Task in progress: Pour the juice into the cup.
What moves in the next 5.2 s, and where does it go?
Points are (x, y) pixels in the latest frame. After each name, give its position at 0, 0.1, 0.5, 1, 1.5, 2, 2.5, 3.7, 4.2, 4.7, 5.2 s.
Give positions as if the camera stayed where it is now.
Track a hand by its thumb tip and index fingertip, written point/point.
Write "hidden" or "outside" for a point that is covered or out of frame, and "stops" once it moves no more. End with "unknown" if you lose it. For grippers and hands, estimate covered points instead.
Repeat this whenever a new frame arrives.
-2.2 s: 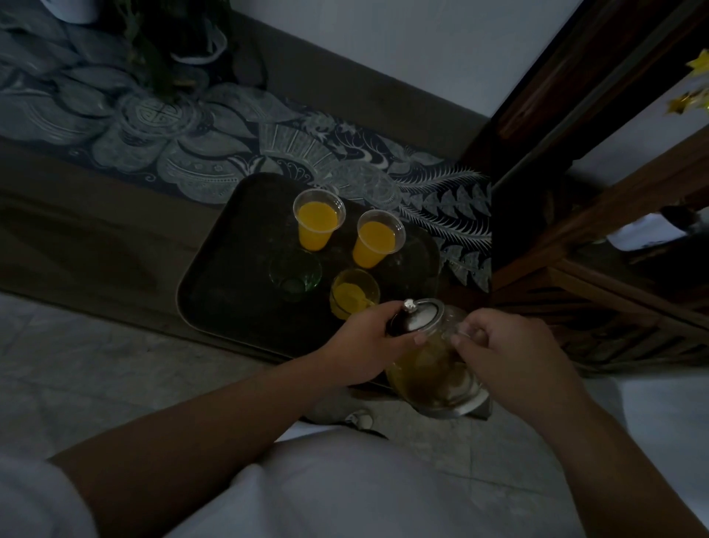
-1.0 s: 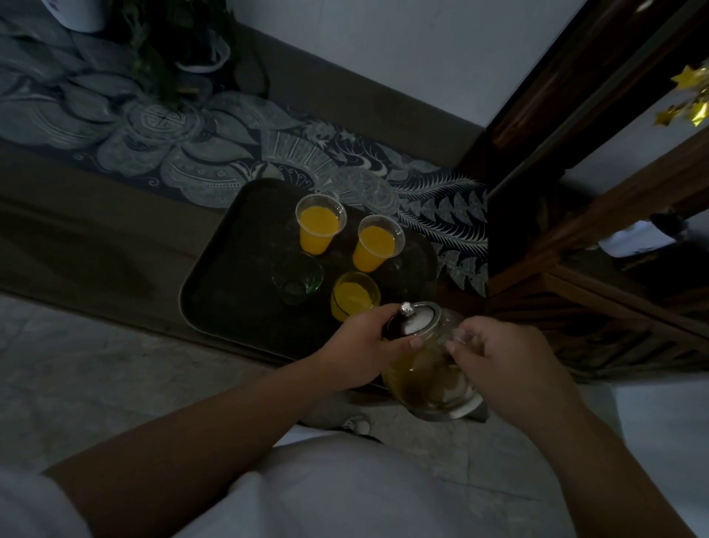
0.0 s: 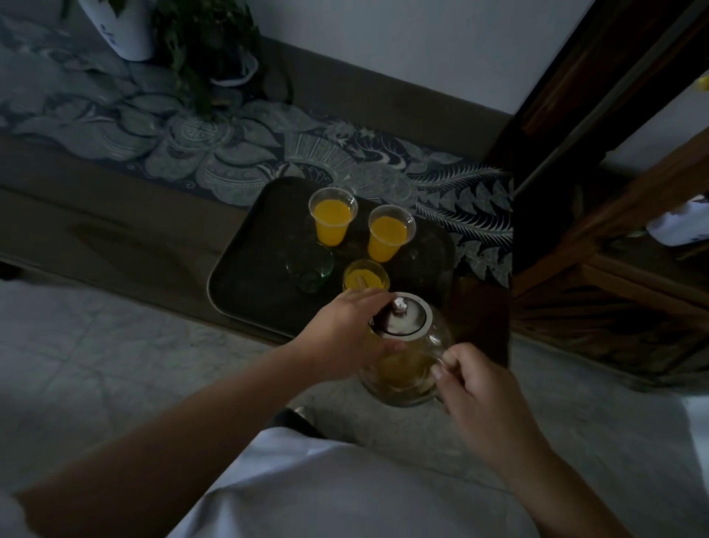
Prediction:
glass teapot with metal lid: (404, 349) (396, 347) (346, 326) (307, 306) (301, 293) (302, 290) (298, 290) (289, 283) (294, 281) (295, 276) (294, 268)
left hand: (405, 343)/(400, 297) (397, 341)/(393, 294) (348, 320)/(356, 275) (312, 294)/(326, 275) (309, 278)/(321, 268) (310, 274)/(325, 264) (305, 270)/(323, 264) (298, 262)/(312, 255) (305, 262)/(317, 251) (306, 252)/(322, 245) (302, 242)/(319, 234)
right hand: (432, 367)/(445, 386) (422, 365)/(433, 383) (366, 344)/(371, 355) (323, 309)/(328, 322) (317, 282)/(324, 301) (316, 270)/(318, 287) (311, 261)/(314, 282) (297, 244)/(308, 267) (300, 241)/(305, 261) (304, 237)/(308, 252) (306, 232)/(308, 248)

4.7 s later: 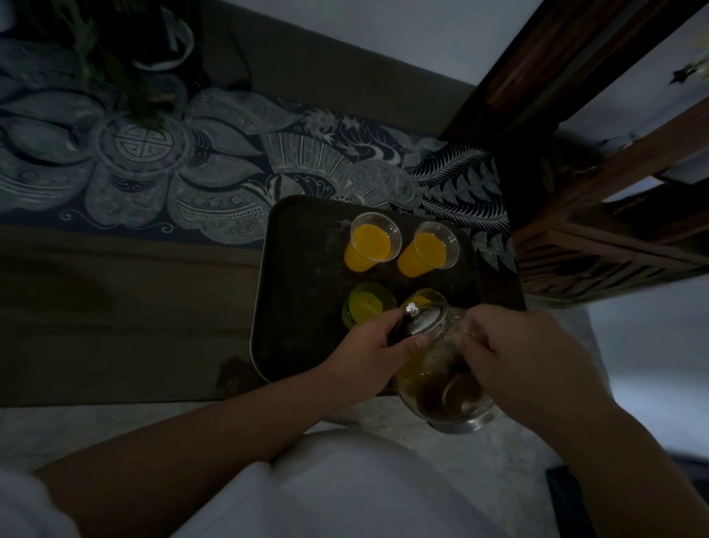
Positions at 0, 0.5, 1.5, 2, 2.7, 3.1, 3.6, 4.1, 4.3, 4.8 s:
glass teapot with metal lid: (442, 369) (444, 364) (444, 368) (443, 381) (458, 397) (469, 400) (510, 407) (503, 437) (473, 462) (294, 462)
left hand: (428, 332)/(435, 314) (431, 326)/(439, 308) (423, 334)/(427, 315) (426, 348)/(432, 329) (437, 367)/(438, 340) (454, 383)/(445, 343) (486, 401)/(457, 347) (478, 438)/(440, 383) (450, 455)/(408, 403) (302, 452)/(248, 402)
right hand: (453, 329)/(468, 350) (454, 323)/(470, 346) (452, 327)/(471, 350) (459, 351)/(470, 372) (471, 382)/(483, 399) (481, 398)/(491, 409) (506, 412)/(526, 427) (489, 417)/(496, 446) (461, 428)/(471, 456) (321, 417)/(334, 443)

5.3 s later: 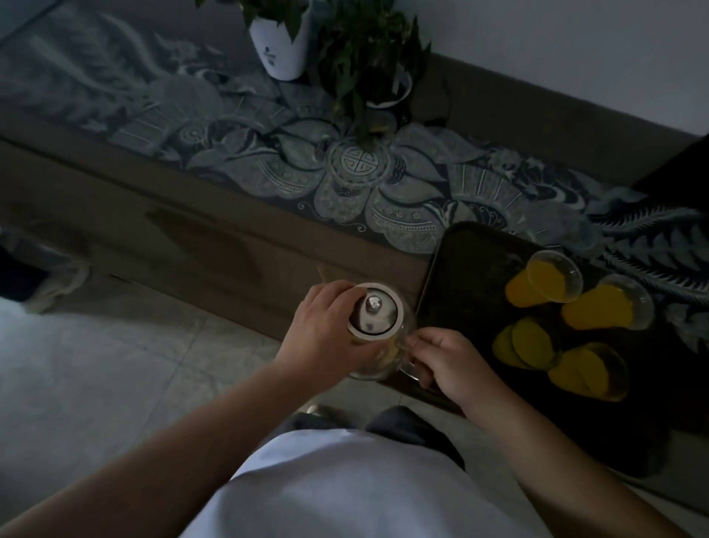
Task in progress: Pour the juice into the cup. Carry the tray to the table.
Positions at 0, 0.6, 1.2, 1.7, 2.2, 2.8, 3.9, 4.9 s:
glass teapot with metal lid: (377, 331) (368, 272) (371, 253) (366, 253) (365, 249) (357, 250) stops
dark serving tray with cups: (548, 338) (548, 338) (548, 338) (548, 338) (548, 338) (548, 338) (538, 341) (529, 341)
left hand: (380, 347)/(362, 290) (377, 274)/(366, 232) (365, 256)/(367, 225) (359, 258)/(372, 221) (359, 273)/(367, 216) (410, 328)/(434, 281) (450, 323)/(428, 288) (441, 283)/(421, 286)
right hand: (402, 332)/(402, 360) (395, 272)/(391, 293) (372, 260)/(360, 275) (356, 263)/(342, 280) (350, 285)/(350, 275) (410, 378)/(453, 368) (628, 429)/(645, 413) (642, 363)/(665, 374)

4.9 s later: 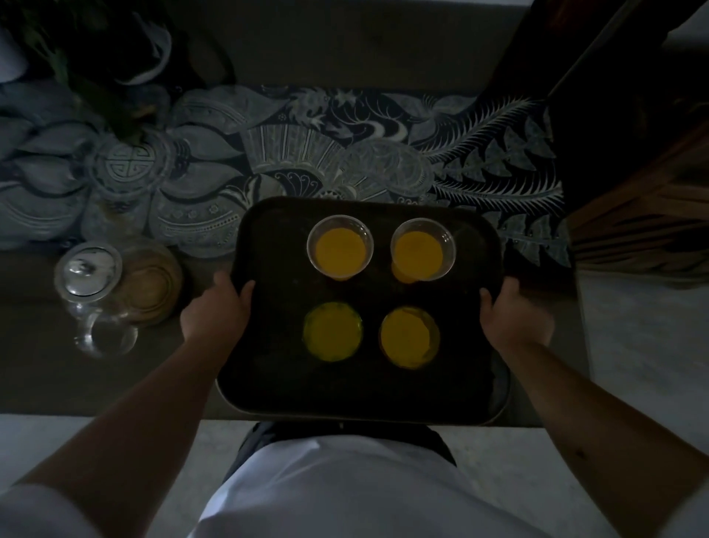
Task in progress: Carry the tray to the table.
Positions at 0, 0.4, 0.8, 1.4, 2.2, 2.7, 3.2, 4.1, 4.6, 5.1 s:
dark serving tray with cups: (368, 310) (366, 309) (366, 311) (390, 317) (456, 411) outside outside outside outside hidden
left hand: (248, 282)/(226, 293) (243, 279)/(226, 296) (240, 283)/(224, 299) (253, 272)/(234, 289) (365, 285)/(334, 285) (478, 409)/(446, 387) outside outside outside outside
right hand: (483, 295)/(505, 299) (489, 290)/(505, 298) (490, 290)/(506, 298) (528, 300)/(546, 306) (614, 494)/(616, 509) outside outside outside outside unknown

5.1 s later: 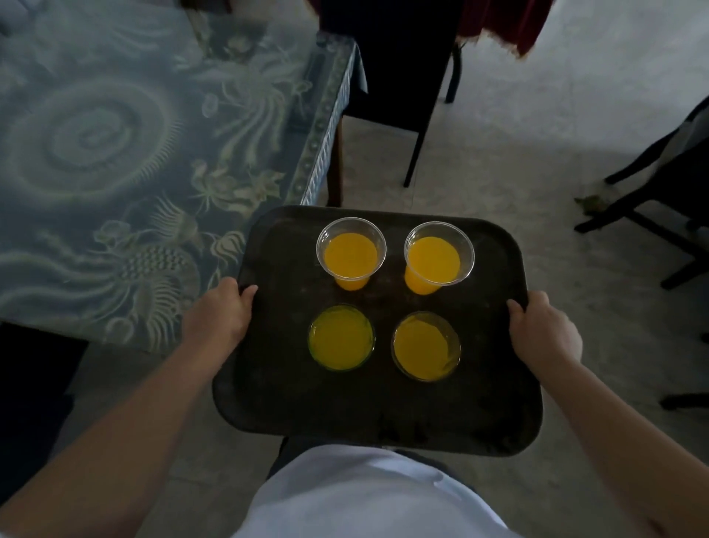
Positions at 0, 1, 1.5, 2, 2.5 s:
dark serving tray with cups: (380, 327) (281, 157) (231, 152) (217, 159) (214, 158)
left hand: (251, 282)/(234, 300) (181, 209)/(184, 224) (159, 227)/(170, 252) (149, 237)/(160, 251) (149, 236)/(159, 249)
right hand: (512, 299)/(523, 311) (330, 84)/(341, 87) (249, 75)/(260, 75) (232, 85)/(242, 84) (229, 86)/(239, 84)

